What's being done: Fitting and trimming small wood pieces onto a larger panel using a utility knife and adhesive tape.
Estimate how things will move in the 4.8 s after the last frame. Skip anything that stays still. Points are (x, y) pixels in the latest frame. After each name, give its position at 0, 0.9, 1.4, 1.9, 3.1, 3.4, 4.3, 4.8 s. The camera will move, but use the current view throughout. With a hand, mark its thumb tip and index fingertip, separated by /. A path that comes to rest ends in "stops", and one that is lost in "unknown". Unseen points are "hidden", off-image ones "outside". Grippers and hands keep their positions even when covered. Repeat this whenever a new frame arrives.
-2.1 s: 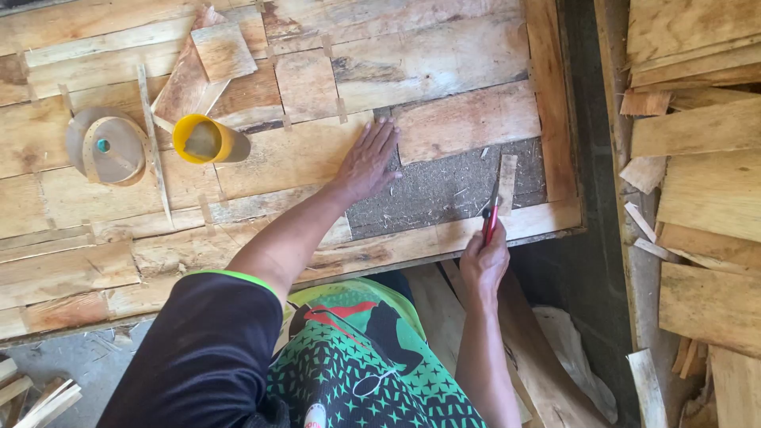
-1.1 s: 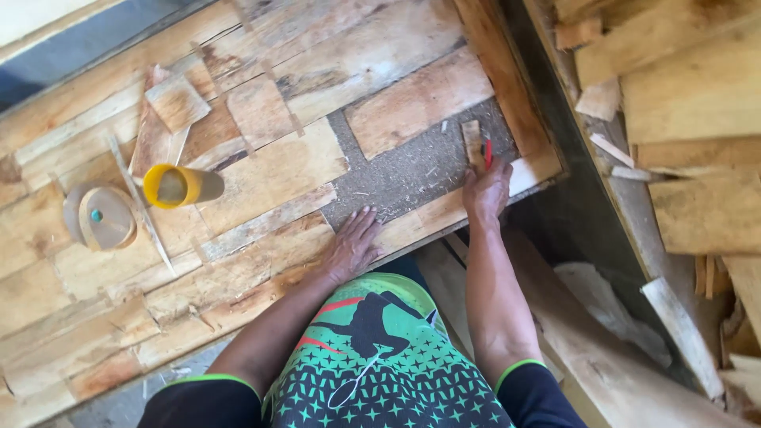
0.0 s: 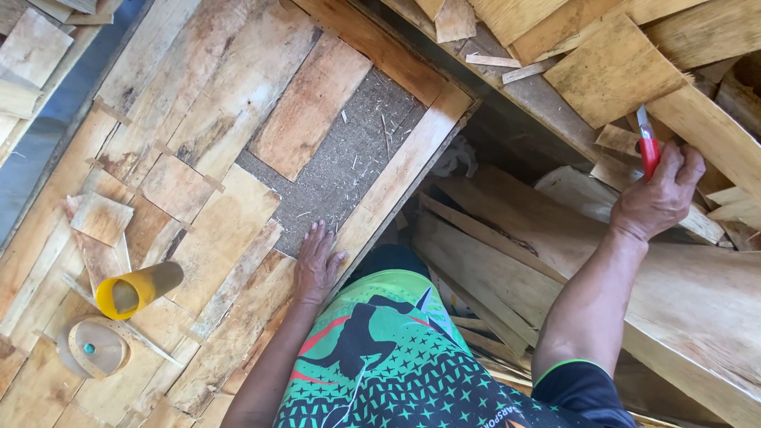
red utility knife: (648, 145) (647, 59) (646, 80) (369, 123) (310, 113) (307, 124) stops
squarish wood veneer piece: (615, 71) (593, 73) (571, 83) (330, 155) (294, 145) stops
left hand: (343, 254)/(332, 233) (343, 257)/(331, 236) (343, 252)/(331, 232) (312, 210)/(313, 201) (270, 203)/(278, 172) (271, 202)/(280, 173) (271, 192)/(274, 165) (279, 180)/(269, 160)
right hand: (656, 163)/(665, 151) (656, 82)/(663, 64) (640, 100)/(638, 95) (363, 150)/(363, 147) (318, 133)/(319, 129) stops

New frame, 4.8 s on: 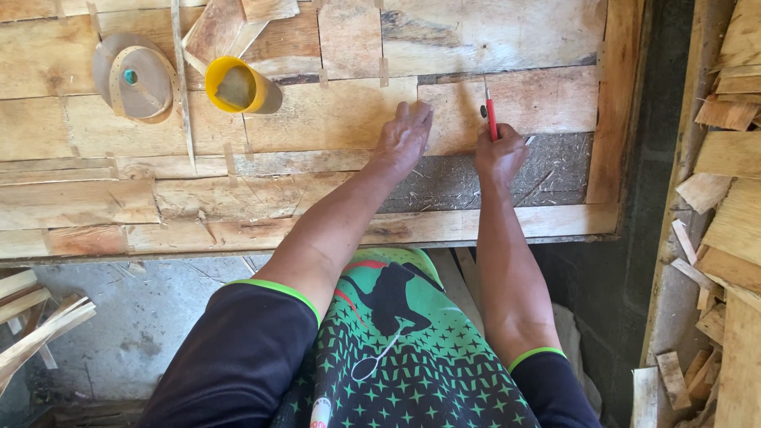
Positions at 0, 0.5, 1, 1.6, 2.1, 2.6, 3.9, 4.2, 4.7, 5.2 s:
red utility knife: (490, 115) (487, 119) (448, 111) (444, 105) (445, 101) (447, 102) (448, 128) (448, 136) (450, 148) (449, 154)
squarish wood veneer piece: (453, 119) (454, 118) (458, 114) stops
left hand: (416, 134)/(427, 111) (411, 132)/(427, 104) (419, 130)/(428, 105) (421, 126)/(428, 101) (422, 127)/(430, 102) (420, 127)/(431, 104) (416, 120)/(433, 99) (410, 121)/(432, 98) (425, 146)/(433, 101) (426, 152)/(430, 100)
right hand: (483, 131)/(485, 131) (482, 134)/(484, 135) (449, 143)/(454, 110) (439, 125)/(453, 103) (438, 127)/(452, 100) (440, 130)/(455, 102) (452, 160)/(451, 126) (452, 166)/(450, 135) (454, 182)/(453, 149) (453, 184)/(451, 156)

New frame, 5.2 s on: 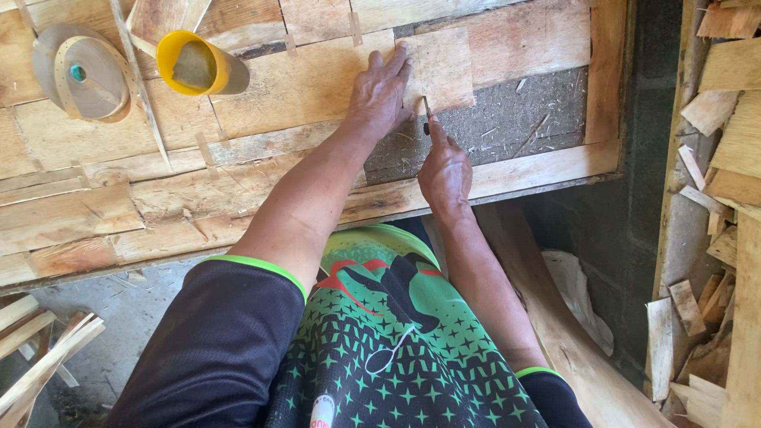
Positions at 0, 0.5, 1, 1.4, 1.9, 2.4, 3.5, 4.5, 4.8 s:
red utility knife: (428, 118) (424, 126) (424, 136) (422, 68) (419, 56) (419, 53) (423, 114) (422, 66) (421, 63)
left hand: (404, 118)/(403, 60) (402, 116)/(399, 55) (397, 111)/(398, 52) (393, 80)/(403, 52) (392, 80)/(403, 55) (395, 87)/(405, 48) (407, 102)/(401, 66) (396, 96)/(403, 61) (396, 87)/(404, 60)
right hand: (436, 150)/(431, 119) (433, 159)/(429, 124) (432, 163)/(429, 134) (426, 99)/(429, 64) (426, 89)/(427, 54) (419, 89)/(425, 52) (435, 137)/(429, 114) (428, 93)/(430, 60) (427, 91)/(429, 56)

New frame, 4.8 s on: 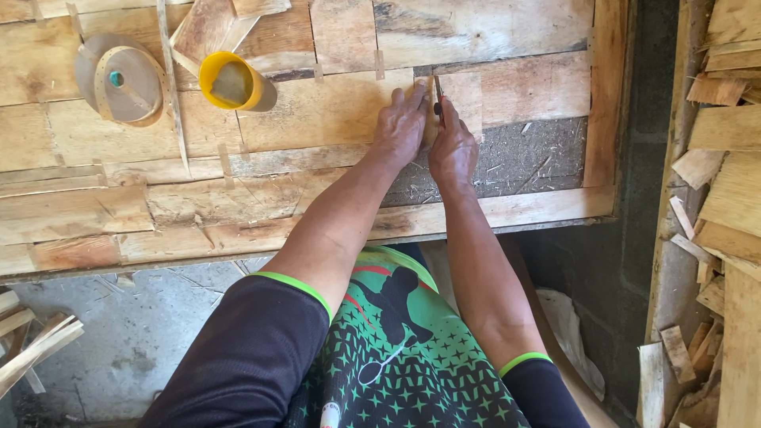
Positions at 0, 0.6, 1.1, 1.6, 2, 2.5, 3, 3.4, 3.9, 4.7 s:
red utility knife: (439, 101) (436, 102) (440, 134) (443, 167) (446, 117) (435, 103) (434, 103) (435, 119) (437, 165) (440, 112)
left hand: (414, 121)/(422, 97) (410, 127)/(421, 91) (412, 138)/(423, 101) (412, 133)/(419, 101) (412, 131)/(421, 102) (411, 132)/(421, 102) (412, 133)/(420, 96) (409, 134)/(423, 98) (426, 148)/(418, 102) (413, 135)/(419, 103)
right hand: (443, 127)/(447, 96) (443, 129)/(442, 96) (449, 161)/(445, 133) (452, 190)/(448, 170) (448, 140)/(453, 110) (434, 119)/(444, 100) (435, 130)/(440, 100) (443, 149)/(441, 115) (447, 193)/(444, 164) (443, 135)/(448, 104)

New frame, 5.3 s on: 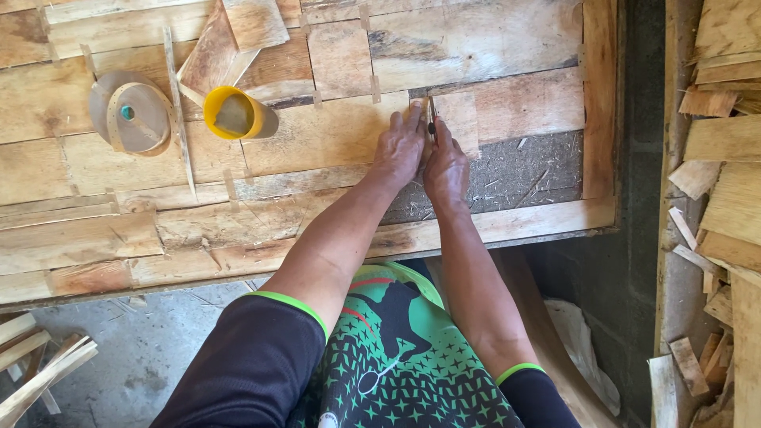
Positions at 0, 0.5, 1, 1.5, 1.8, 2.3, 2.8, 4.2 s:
red utility knife: (433, 121) (427, 118) (432, 146) (487, 147) (514, 168) (502, 146) (492, 133) outside
squarish wood veneer piece: (452, 121) (449, 117) (453, 131) (446, 133) (474, 144) (538, 171) (538, 171) (748, 297)
narrow cut veneer strip: hidden hidden hidden (412, 126) (418, 135) (418, 131) (420, 131) (424, 141)
left hand: (412, 142)/(418, 115) (408, 148)/(416, 112) (406, 148)/(416, 114) (412, 168)/(413, 119) (415, 172)/(415, 121) (413, 169)/(416, 121) (413, 174)/(417, 125) (417, 183)/(418, 131)
right hand: (431, 139)/(442, 120) (430, 144)/(432, 114) (438, 169)/(438, 141) (455, 164)/(494, 145) (490, 173)/(504, 167) (483, 164)/(502, 159) (470, 151)/(490, 147) outside

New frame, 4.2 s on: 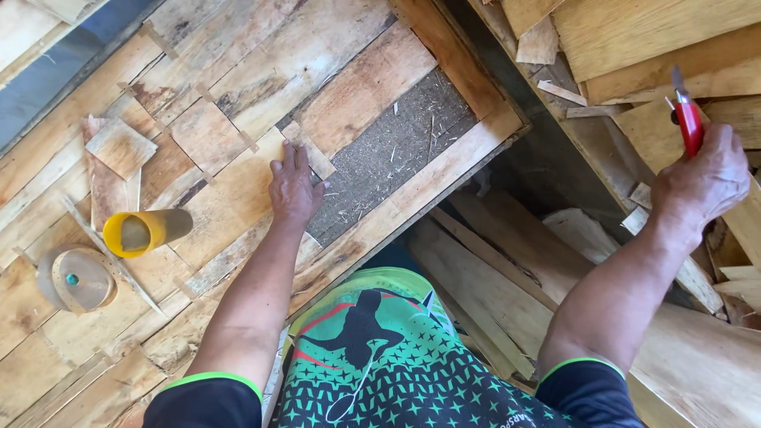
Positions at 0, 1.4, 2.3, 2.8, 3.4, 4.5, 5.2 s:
red utility knife: (686, 117) (321, 138) (318, 130) (318, 132) (322, 130) (320, 139) (306, 138)
squarish wood veneer piece: (654, 133) (627, 161) stops
narrow cut veneer strip: (309, 150) (299, 139) (299, 133) (301, 130) (299, 130) (296, 132) (292, 130)
left hand: (326, 188)/(299, 145) (307, 179)/(285, 143) (305, 175)/(293, 140) (295, 170)/(298, 142) (297, 165)/(297, 147) (316, 166)/(294, 134) (302, 160)/(296, 134)
right hand: (703, 154)/(695, 151) (319, 157)/(323, 148) (318, 148)/(323, 142) (320, 146)/(323, 142) (322, 145)/(324, 137) (328, 153)/(319, 130) (317, 177)/(319, 129)

